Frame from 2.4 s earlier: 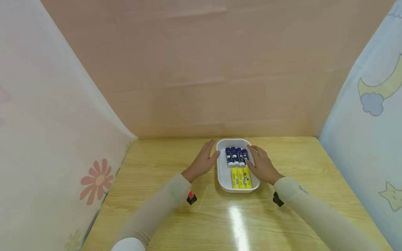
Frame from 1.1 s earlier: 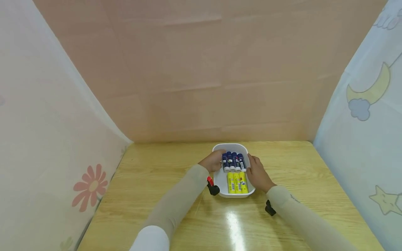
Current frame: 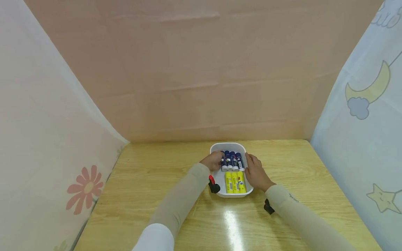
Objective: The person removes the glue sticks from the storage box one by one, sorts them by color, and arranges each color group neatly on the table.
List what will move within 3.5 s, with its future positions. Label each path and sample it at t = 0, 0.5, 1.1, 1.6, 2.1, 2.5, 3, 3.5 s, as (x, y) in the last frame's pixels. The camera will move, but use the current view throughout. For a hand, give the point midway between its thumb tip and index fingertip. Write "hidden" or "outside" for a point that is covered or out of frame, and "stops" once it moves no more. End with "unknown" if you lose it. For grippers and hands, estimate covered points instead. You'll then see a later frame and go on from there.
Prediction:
dark blue glue stick: (223, 161) (224, 160) (224, 160) (225, 160) (227, 158) (226, 152) (209, 144) (197, 153)
left hand: (227, 156) (225, 161) (227, 163) (229, 163) (230, 159) (230, 151) (212, 145) (201, 153)

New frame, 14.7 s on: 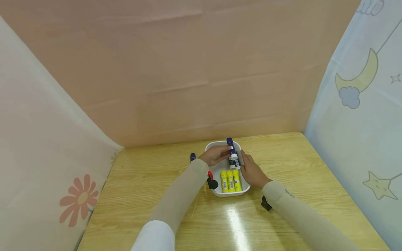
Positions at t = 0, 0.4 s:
dark blue glue stick: (232, 149) (219, 143)
left hand: (235, 149) (222, 145)

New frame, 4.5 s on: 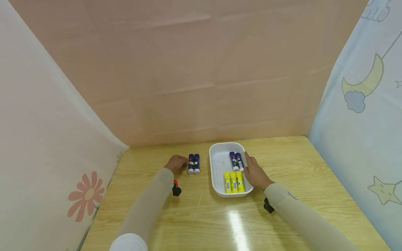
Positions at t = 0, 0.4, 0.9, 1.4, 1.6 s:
left hand: (190, 161) (191, 151) (210, 145) (228, 150) unknown

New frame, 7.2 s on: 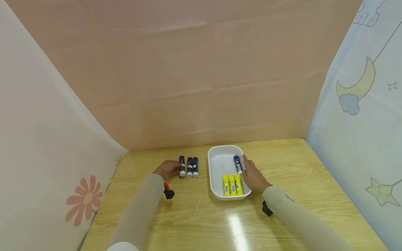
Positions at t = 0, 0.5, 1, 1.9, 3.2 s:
left hand: (184, 166) (185, 166) (186, 167) (185, 166) (208, 147)

